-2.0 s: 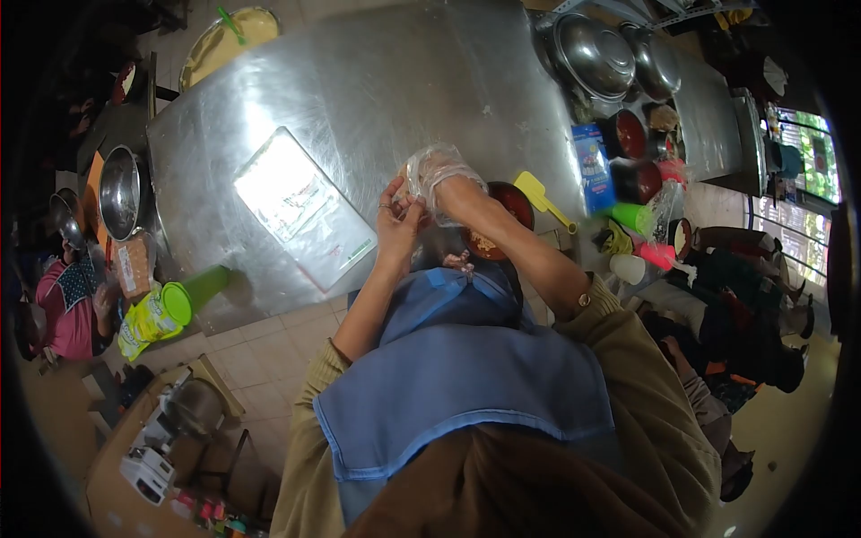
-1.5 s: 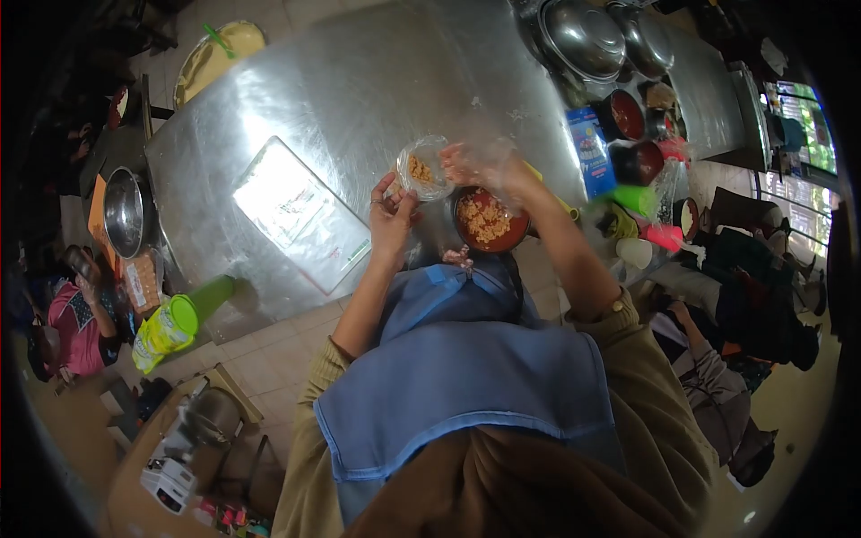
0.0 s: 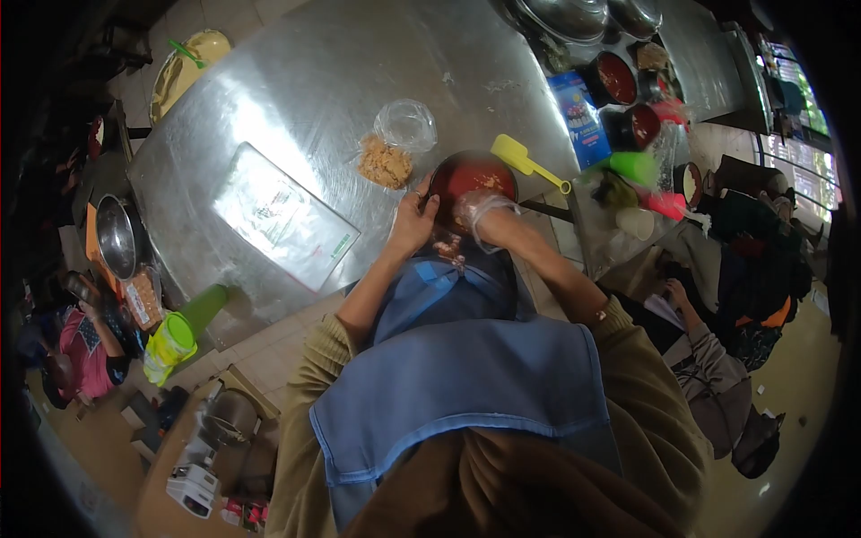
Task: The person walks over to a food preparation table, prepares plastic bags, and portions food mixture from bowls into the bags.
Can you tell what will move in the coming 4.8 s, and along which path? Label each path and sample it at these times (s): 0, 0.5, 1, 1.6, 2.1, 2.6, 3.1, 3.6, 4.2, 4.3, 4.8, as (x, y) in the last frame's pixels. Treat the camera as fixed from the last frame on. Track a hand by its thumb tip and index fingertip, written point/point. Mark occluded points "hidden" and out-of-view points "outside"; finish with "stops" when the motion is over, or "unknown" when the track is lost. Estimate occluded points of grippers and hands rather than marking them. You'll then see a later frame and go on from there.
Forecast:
clear plastic bag with food mixture: (394, 147) (394, 147) (394, 147) (394, 147) (406, 138) (395, 155) (387, 157) (382, 176) (380, 169) (383, 167) (376, 155)
crumbly orange food mixture: (469, 210) (472, 208) (466, 207) (465, 196) (480, 176) (417, 151) hidden hidden (378, 170) (380, 168) (376, 176)
left hand: (437, 197)/(435, 173) (443, 192)/(435, 170) (448, 189)/(444, 172) (433, 182)/(435, 179) (397, 126)/(392, 110) (387, 169)/(376, 135) (382, 175)/(362, 135) (376, 202)/(360, 160) (362, 194)/(353, 161) (362, 190)/(351, 163) (432, 206)/(428, 188)
right hand: (468, 215)/(466, 206) (484, 201)/(484, 189) (469, 215)/(464, 212) (476, 189)/(467, 182) (500, 171)/(485, 160) (425, 136)/(412, 137) (378, 158)/(373, 152) (388, 185)/(383, 177) (402, 173)/(390, 159) (442, 166)/(429, 154) (482, 183)/(472, 167)

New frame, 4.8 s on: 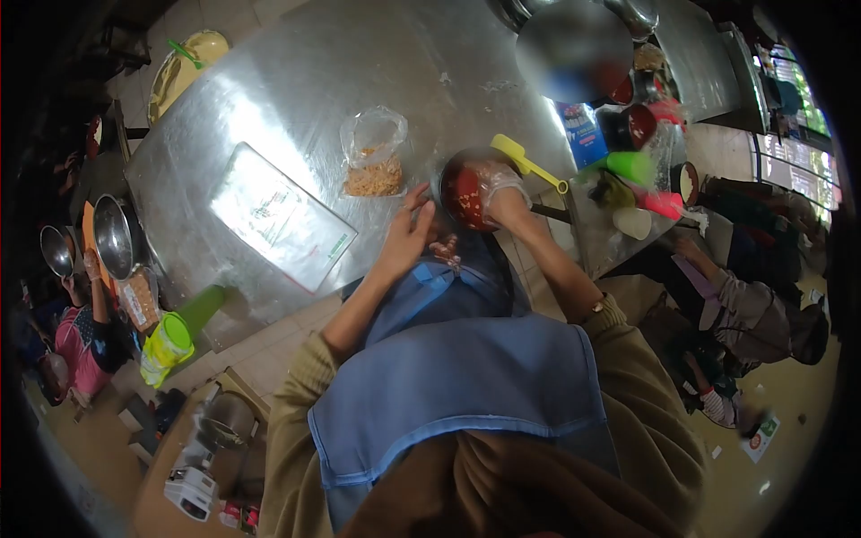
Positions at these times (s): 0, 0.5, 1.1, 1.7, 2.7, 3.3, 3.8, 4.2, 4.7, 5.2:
red and black bowl: (479, 190) (481, 183) (479, 179) (478, 177) (477, 166) (482, 153) (471, 165) stops
left hand: (430, 204)/(426, 187) (449, 180)/(447, 162) (445, 180)/(439, 162) (443, 181)/(439, 161) (442, 176)/(443, 160) (425, 158)/(453, 162) (404, 177)/(419, 179) (388, 216)/(401, 213) (406, 212)/(417, 208) (448, 169)/(439, 156)
right hand: (479, 183)/(470, 166) (469, 191)/(458, 183) (494, 205)/(483, 188) (485, 208)/(480, 198) (473, 206)/(466, 199) (463, 170)/(452, 159) (433, 115)/(417, 109) (378, 154)/(369, 149) (393, 122)/(386, 114) (476, 184)/(462, 175)

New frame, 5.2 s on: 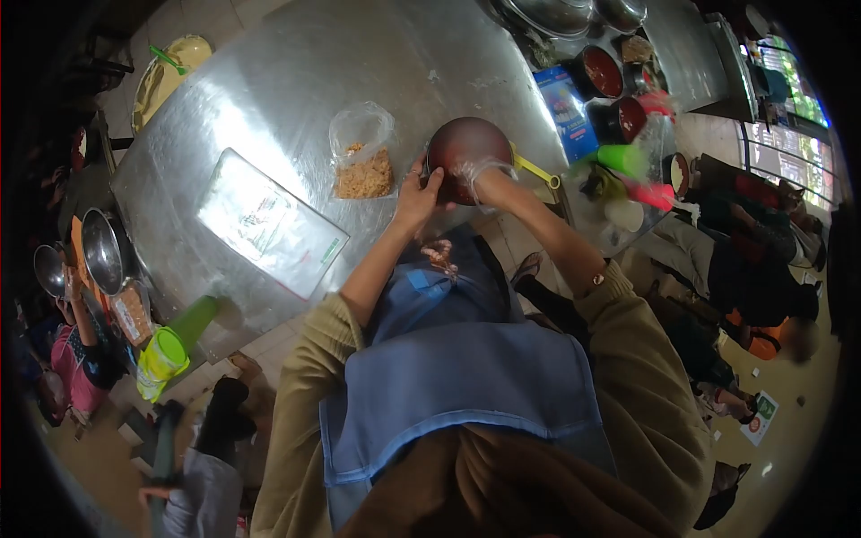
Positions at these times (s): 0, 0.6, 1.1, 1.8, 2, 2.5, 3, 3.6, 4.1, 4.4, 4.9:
clear plastic bag with food mixture: (362, 155) (362, 155) (362, 155) (362, 155) (364, 169) (374, 161) (392, 44) (405, 16) stops
red and black bowl: (470, 160) (471, 158) (471, 161) (475, 157) (475, 157) (475, 163) (479, 101) (483, 78) stops
empty steel bowl: (549, 11) (549, 11) (549, 11) (549, 11) (549, 11) (549, 11) (549, 11) (549, 11) outside stops
left hand: (440, 169)/(430, 155) (440, 165)/(435, 154) (420, 168)/(431, 172) (308, 188)/(310, 175) (322, 158)/(318, 152) (343, 139)/(341, 132) (366, 22)/(369, 18) outside outside outside outside
right hand: (469, 183)/(453, 174) (465, 196)/(460, 188) (450, 154)/(438, 145) (353, 160)/(350, 158) (347, 163)/(344, 156) (502, 140)/(500, 107) (515, 107)/(518, 92) (586, 47)/(580, 41) (608, 8)/(607, 7) (607, 11)/(607, 11) (603, 16)/(599, 15)

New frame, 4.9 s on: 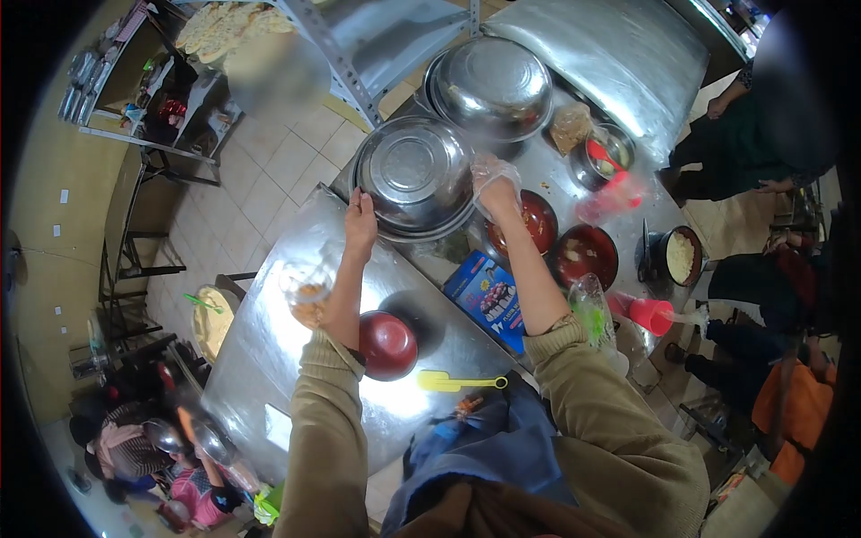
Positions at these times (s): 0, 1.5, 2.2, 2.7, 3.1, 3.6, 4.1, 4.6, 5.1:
empty steel bowl: (414, 171) (399, 163) (295, 389) (273, 388) (275, 374) stops
large steel bowl with pale mixture: (412, 229) (412, 229) (412, 229) (420, 171) (413, 163) (353, 306) (359, 433) (360, 421) (359, 424)
empty clear plastic bag: hidden hidden hidden hidden hidden (308, 442) (308, 442) (307, 445) (299, 457)
left hand: (364, 193)/(356, 188) (330, 200)/(332, 191) (287, 452)/(283, 429) (289, 429)/(285, 410) (288, 411)/(290, 395) (299, 443)/(291, 436) (299, 458)/(292, 450) (297, 453)/(296, 451) (282, 472)/(283, 470)
right hand: (478, 160)/(480, 152) (456, 188)/(448, 181) (436, 204)/(433, 193) (475, 172)/(476, 173) (481, 193)/(468, 173) (456, 323)/(424, 312) (390, 447)/(390, 430) (398, 435)/(395, 418) (393, 437)/(396, 418)

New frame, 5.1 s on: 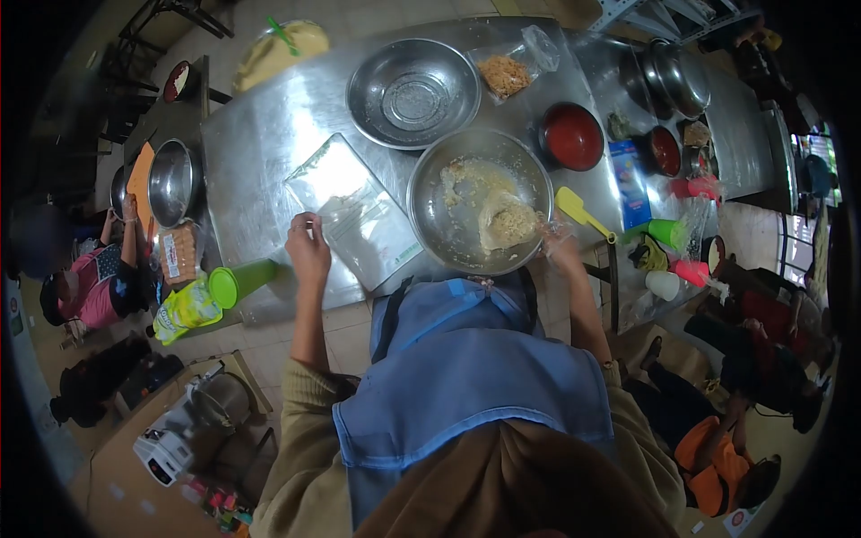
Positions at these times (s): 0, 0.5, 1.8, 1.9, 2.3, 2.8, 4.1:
empty clear plastic bag: (346, 215) (256, 204) (384, 302) (378, 303) (374, 267) (297, 268) (338, 296)
empty clear plastic bag: hidden hidden hidden hidden (451, 238) (421, 228) (383, 208)
left hand: (317, 219)/(316, 219) (241, 248)/(248, 245) (342, 272)/(375, 264) (342, 279)/(373, 271) (311, 276)/(325, 267) (256, 307)/(259, 299) (371, 315)/(350, 288)
right hand: (537, 224)/(540, 210) (562, 208)/(568, 191) (383, 348)/(376, 343) (382, 351)/(375, 347) (481, 231)/(474, 236) (469, 211)/(461, 213) (354, 201)/(379, 162)

